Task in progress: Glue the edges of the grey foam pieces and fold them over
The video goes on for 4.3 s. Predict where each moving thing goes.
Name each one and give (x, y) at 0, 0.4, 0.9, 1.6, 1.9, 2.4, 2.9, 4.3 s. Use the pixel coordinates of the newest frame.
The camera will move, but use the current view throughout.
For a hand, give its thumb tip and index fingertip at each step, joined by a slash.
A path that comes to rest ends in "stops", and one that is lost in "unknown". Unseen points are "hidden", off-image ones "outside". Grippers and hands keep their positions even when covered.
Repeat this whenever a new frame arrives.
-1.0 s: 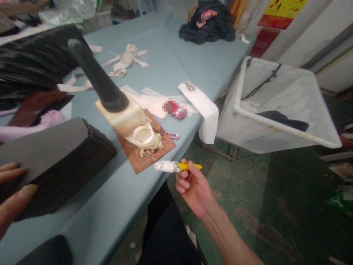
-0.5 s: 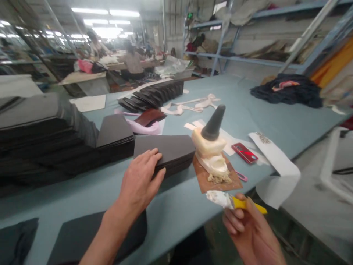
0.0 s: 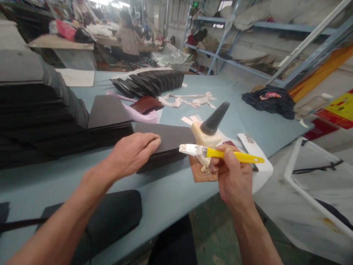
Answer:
yellow-handled glue brush: (220, 154) (184, 151) (163, 150) (166, 156) (165, 182) (209, 162) (220, 157) (182, 171)
left hand: (159, 141)/(160, 143) (145, 113)/(155, 128) (146, 113)/(157, 131) (147, 116)/(158, 131) (149, 118)/(158, 133) (152, 131)/(156, 135) unknown
right hand: (225, 148)/(216, 151) (180, 144)/(179, 147) (154, 145)/(158, 146) (162, 158)/(160, 155) (158, 183)/(151, 180) (202, 162)/(202, 159) (217, 154)/(217, 153) (176, 169)/(175, 168)

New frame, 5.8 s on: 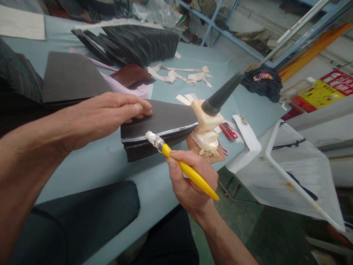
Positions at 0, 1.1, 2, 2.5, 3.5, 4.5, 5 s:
yellow-handled glue brush: (178, 161) (209, 150) (194, 93) (167, 84) (149, 90) (181, 93) (193, 94)
left hand: (147, 107)/(152, 112) (146, 112)/(149, 114) (156, 125)/(157, 126) (156, 128)/(157, 132) (157, 131)/(157, 134) (159, 132)/(157, 134) (159, 130)/(156, 131)
right hand: (172, 158)/(168, 157) (205, 145)/(204, 144) (189, 83)/(186, 90) (155, 75)/(159, 84) (136, 86)/(138, 90) (169, 91)/(169, 95) (182, 93)/(183, 96)

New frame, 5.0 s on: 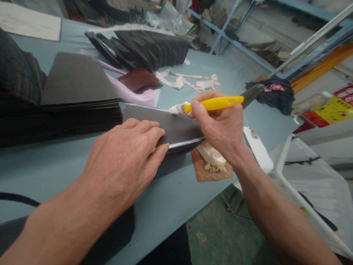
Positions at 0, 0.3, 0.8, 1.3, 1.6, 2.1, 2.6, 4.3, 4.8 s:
yellow-handled glue brush: (205, 105) (212, 107) (222, 108) (229, 110) (236, 106) (211, 98) (165, 93) (161, 89) (184, 91)
right hand: (192, 103)/(193, 106) (200, 104)/(199, 107) (210, 104)/(209, 108) (221, 108)/(217, 111) (230, 104)/(225, 110) (197, 95)/(195, 100) (157, 89)/(156, 95) (152, 84)/(151, 92) unknown

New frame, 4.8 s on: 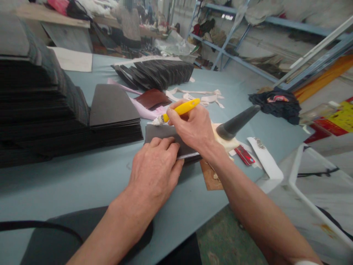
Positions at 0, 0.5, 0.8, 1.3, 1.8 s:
yellow-handled glue brush: (196, 113) (216, 115) (230, 116) (270, 169) (249, 198)
left hand: (177, 158)/(177, 152) (177, 157)/(176, 150) (177, 160)/(175, 148) (172, 161)/(173, 145) (185, 158)/(172, 144)

